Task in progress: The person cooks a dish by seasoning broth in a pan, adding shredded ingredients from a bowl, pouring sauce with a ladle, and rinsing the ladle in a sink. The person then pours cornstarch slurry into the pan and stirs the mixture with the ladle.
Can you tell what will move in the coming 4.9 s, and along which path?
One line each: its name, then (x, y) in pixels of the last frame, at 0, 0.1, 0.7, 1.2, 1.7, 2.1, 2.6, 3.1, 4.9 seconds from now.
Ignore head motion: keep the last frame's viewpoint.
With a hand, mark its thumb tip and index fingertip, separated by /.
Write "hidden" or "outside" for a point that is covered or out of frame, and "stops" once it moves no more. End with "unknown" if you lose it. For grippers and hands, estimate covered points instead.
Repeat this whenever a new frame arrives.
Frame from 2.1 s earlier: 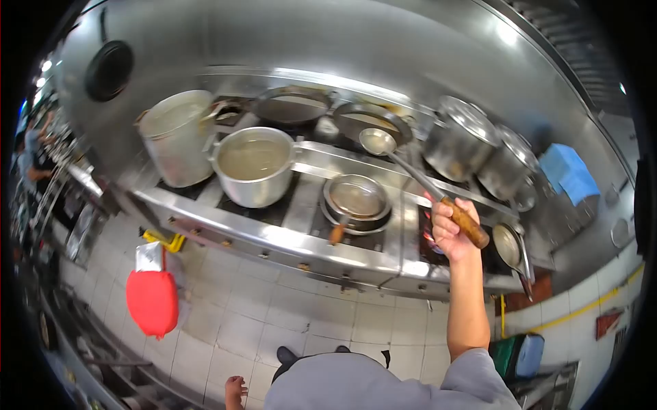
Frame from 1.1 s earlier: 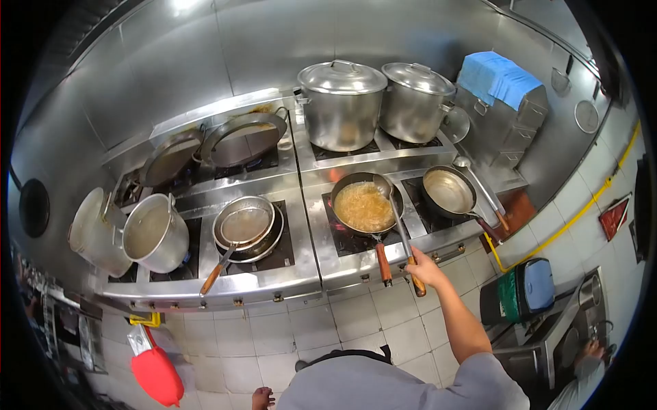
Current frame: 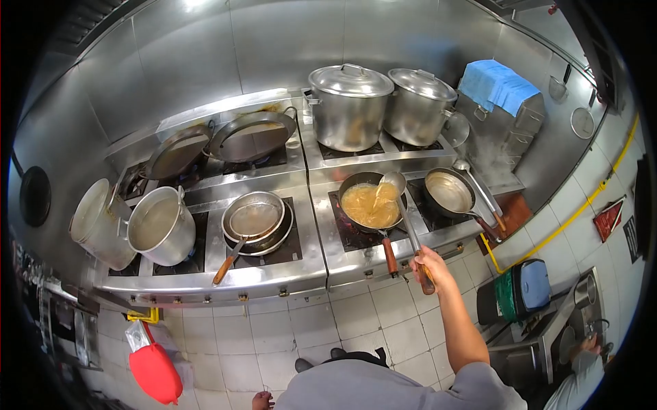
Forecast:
long steel ladle with wooden handle: (410, 228) (408, 226) (383, 229) (396, 243) (412, 234) (411, 234) (254, 257) (181, 402) (192, 388)
left hand: (268, 390)/(268, 391) (268, 392)/(268, 393) (266, 392)/(266, 392) (268, 391)/(268, 392) (271, 389)/(270, 390) (268, 396)/(268, 396) outside unknown
right hand: (417, 256)/(415, 251) (415, 255)/(412, 247) (391, 247)/(389, 245) (419, 258)/(407, 258) (429, 260)/(423, 257) (411, 267)/(412, 246) (304, 319)/(305, 313) outside/(238, 407) outside/(243, 409)

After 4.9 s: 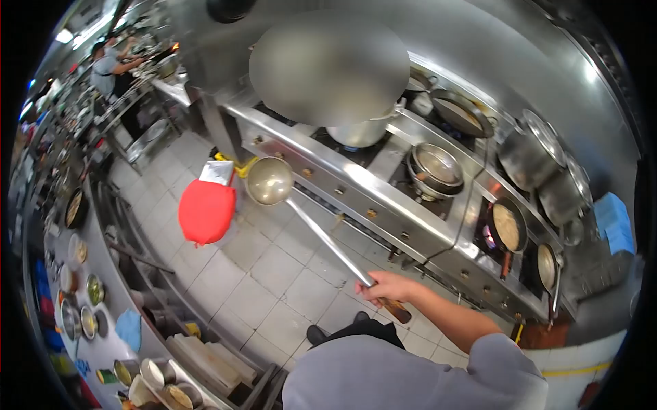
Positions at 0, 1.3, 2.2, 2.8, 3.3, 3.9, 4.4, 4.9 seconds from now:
long steel ladle with wooden handle: (324, 238) (416, 279) (428, 284) (518, 259) (519, 263) (523, 257) (529, 257) (521, 251)
dark sauce squeeze bottle: hidden (320, 295) (326, 298) (335, 319) (318, 322) (319, 321) (314, 321) (303, 321)
left hand: (126, 409)/outside (345, 275)/(331, 271) (348, 285)/(335, 270) (345, 315)/(330, 295) (324, 316)/(308, 298) (322, 315)/(306, 298) (318, 314)/(303, 299) (306, 314)/(289, 300)
right hand: (366, 296)/(356, 290) (457, 320)/(436, 307) (468, 320)/(447, 312) (518, 300)/(511, 288) (511, 277)/(510, 276) (522, 271)/(516, 267) (519, 273)/(519, 271) (512, 267)/(513, 267)

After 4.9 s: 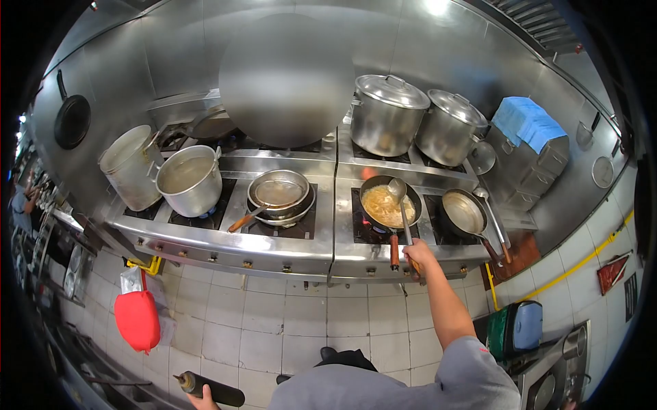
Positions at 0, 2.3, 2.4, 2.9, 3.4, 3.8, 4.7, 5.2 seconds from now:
long steel ladle with wooden handle: (407, 225) (403, 230) (411, 229) (429, 241) (275, 228) (240, 389) outside (552, 403)
left hand: (204, 385)/(190, 377) outside (169, 409)/(161, 406) (287, 391)/(288, 392) (286, 405)/outside outside (451, 385)/(450, 382) (489, 340)/(485, 340)
right hand: (404, 247)/(405, 247) (412, 245)/(414, 248) (416, 248)/(416, 248) (431, 265)/(435, 254) (323, 287)/(323, 279) (277, 366)/(271, 367) outside (544, 404)/(541, 407)

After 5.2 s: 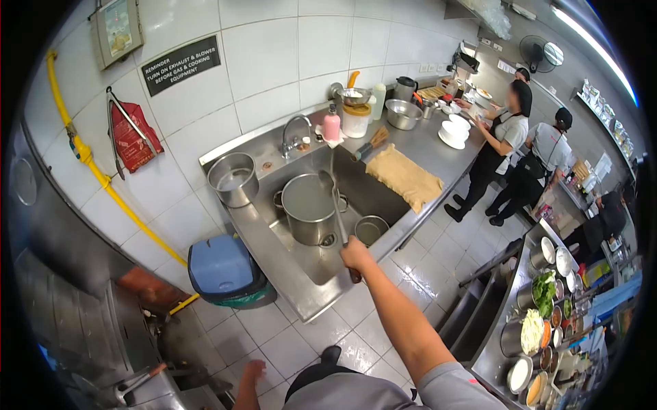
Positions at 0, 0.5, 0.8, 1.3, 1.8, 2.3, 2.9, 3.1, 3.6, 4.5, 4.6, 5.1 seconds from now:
long steel ladle with wooden handle: (340, 222) (326, 174) (323, 183) (328, 184) (329, 177) (321, 186) (451, 344) (498, 387) outside outside outside outside
left hand: (266, 360)/(267, 362) (270, 367)/(271, 370) (271, 354)/(271, 353) (275, 355)/(277, 355) (267, 360)/(269, 362) (282, 368)/(284, 366) (370, 357)/(369, 354) (426, 367)/(427, 362) (515, 374)/(511, 371) (502, 374)/(500, 372) stops
right hand: (343, 246)/(348, 242) (333, 201)/(337, 185) (342, 218)/(341, 200) (332, 189)/(333, 197) (352, 209)/(347, 189) (329, 216)/(330, 200) (450, 396)/(455, 389) outside outside outside outside outside

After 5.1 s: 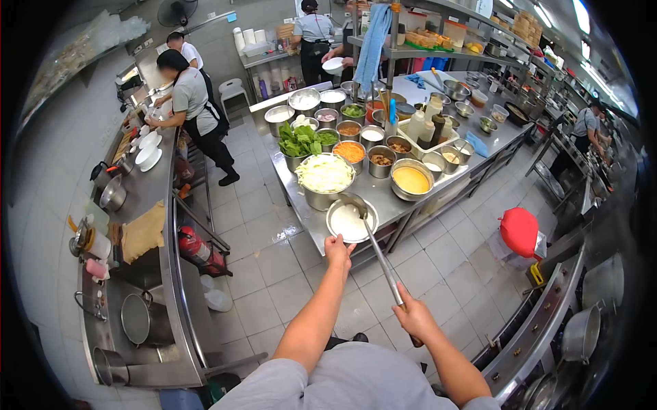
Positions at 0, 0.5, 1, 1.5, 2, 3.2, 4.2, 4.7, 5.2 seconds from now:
long steel ladle with wooden handle: (382, 261) (388, 271) (372, 267) (389, 268) (373, 273) (378, 262) (380, 263) (386, 273) (381, 263)
left hand: (340, 231)/(338, 233) (330, 225)/(329, 226) (333, 232)/(334, 234) (317, 220)/(318, 221) (324, 229)/(326, 231) (320, 230)/(322, 231) (331, 233)/(332, 235) (327, 220)/(329, 220) (342, 225)/(342, 226)
right hand: (396, 308)/(402, 283) (412, 319)/(415, 292) (394, 317)/(397, 289) (411, 317)/(415, 290) (399, 323)/(400, 297) (396, 311)/(400, 284) (400, 314)/(404, 286) (414, 322)/(415, 294) (399, 313)/(404, 286)

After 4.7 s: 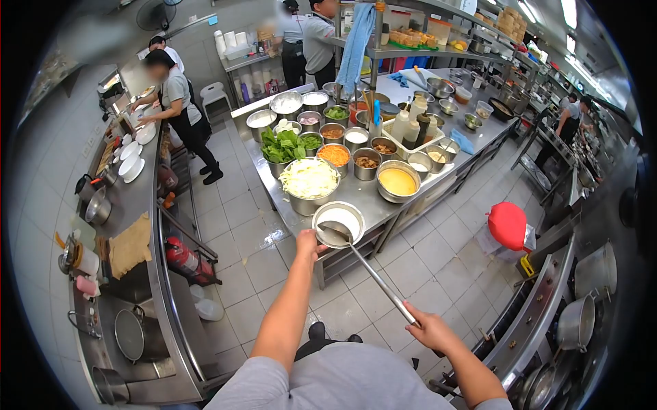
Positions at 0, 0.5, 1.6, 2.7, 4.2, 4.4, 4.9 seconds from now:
long steel ladle with wooden handle: (378, 280) (372, 270) (400, 252) (356, 255) outside outside outside
steel bowl of white cornstarch slurry: (338, 224) (345, 220) (359, 213) (363, 208) stops
left hand: (314, 226)/(316, 227) (330, 232)/(329, 232) (345, 225)/(346, 225) (332, 238)/(334, 237) (349, 307)/(350, 308) (330, 325)/(332, 323) (374, 341)/(373, 339)
right hand: (408, 326)/(408, 299) (393, 318)/(396, 291) (395, 300)/(406, 281) (352, 294)/(361, 279) outside outside outside

